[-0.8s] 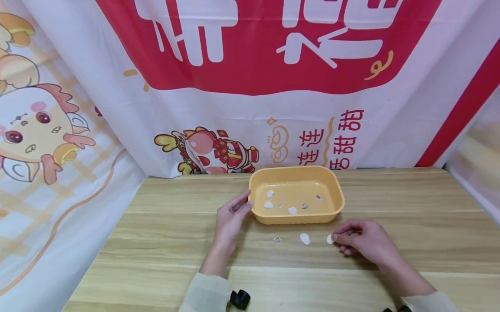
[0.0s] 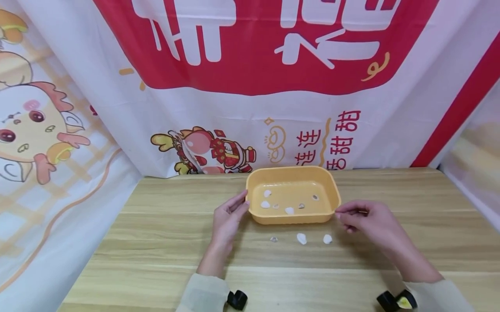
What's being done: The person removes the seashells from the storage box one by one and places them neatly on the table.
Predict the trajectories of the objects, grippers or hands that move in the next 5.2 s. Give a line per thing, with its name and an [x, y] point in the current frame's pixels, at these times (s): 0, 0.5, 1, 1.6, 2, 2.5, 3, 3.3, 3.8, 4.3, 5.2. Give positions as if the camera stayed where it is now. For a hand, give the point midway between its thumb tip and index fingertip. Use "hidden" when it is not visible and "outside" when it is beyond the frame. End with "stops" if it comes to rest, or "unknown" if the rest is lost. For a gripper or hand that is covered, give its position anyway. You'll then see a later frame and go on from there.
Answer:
right hand: [331, 212] [286, 195] [270, 187] [264, 192] stops

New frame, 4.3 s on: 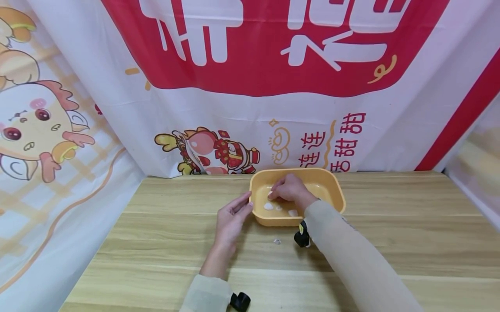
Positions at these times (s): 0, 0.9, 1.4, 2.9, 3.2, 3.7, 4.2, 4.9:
white fan-shaped seashell: [270, 195] [274, 193] [283, 189] [298, 215] [296, 227] [287, 248] [280, 262] [280, 262]
right hand: [266, 195] [270, 193] [278, 188] [293, 211] [292, 223] [283, 245] [275, 260] [275, 257]

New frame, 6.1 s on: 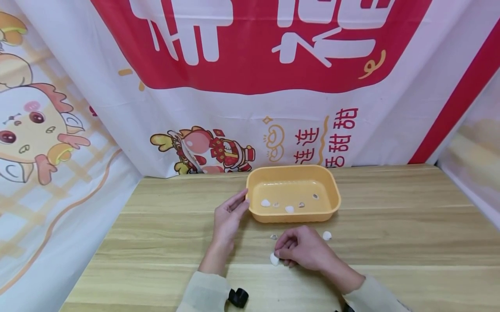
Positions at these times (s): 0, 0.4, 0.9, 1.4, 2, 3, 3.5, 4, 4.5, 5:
right hand: [271, 252] [272, 251] [282, 234] [303, 213] [290, 200] [260, 198] [259, 194] [259, 201] stops

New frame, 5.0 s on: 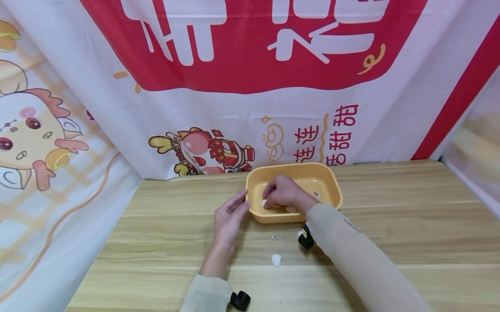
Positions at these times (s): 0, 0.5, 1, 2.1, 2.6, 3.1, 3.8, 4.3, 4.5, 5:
white teardrop-shaped seashell: [265, 203] [265, 202] [265, 200] [265, 187] [276, 187] [293, 207] [301, 238] [303, 254] [305, 255] [307, 256]
right hand: [260, 203] [260, 202] [261, 200] [260, 188] [272, 186] [290, 206] [298, 237] [297, 254] [299, 256] [302, 256]

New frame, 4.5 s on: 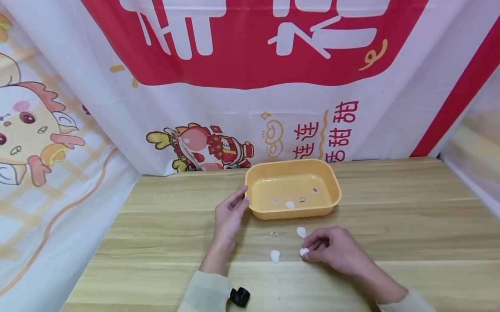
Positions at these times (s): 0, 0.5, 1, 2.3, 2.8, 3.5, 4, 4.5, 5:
right hand: [298, 253] [301, 253] [301, 252] [311, 236] [307, 225] [278, 198] [271, 199] stops

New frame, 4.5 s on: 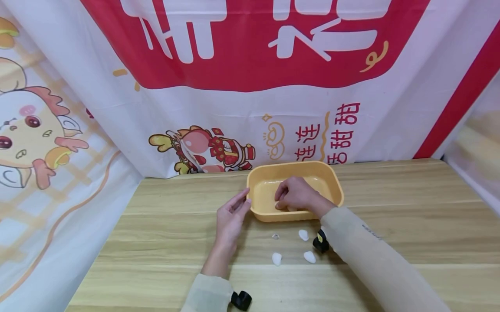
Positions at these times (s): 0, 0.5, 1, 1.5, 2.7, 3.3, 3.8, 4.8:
tiny pale pinkish seashell: [277, 205] [277, 205] [277, 205] [277, 204] [275, 202] [274, 186] [283, 186] [318, 213]
right hand: [273, 204] [274, 204] [273, 204] [272, 203] [271, 201] [270, 185] [279, 185] [313, 211]

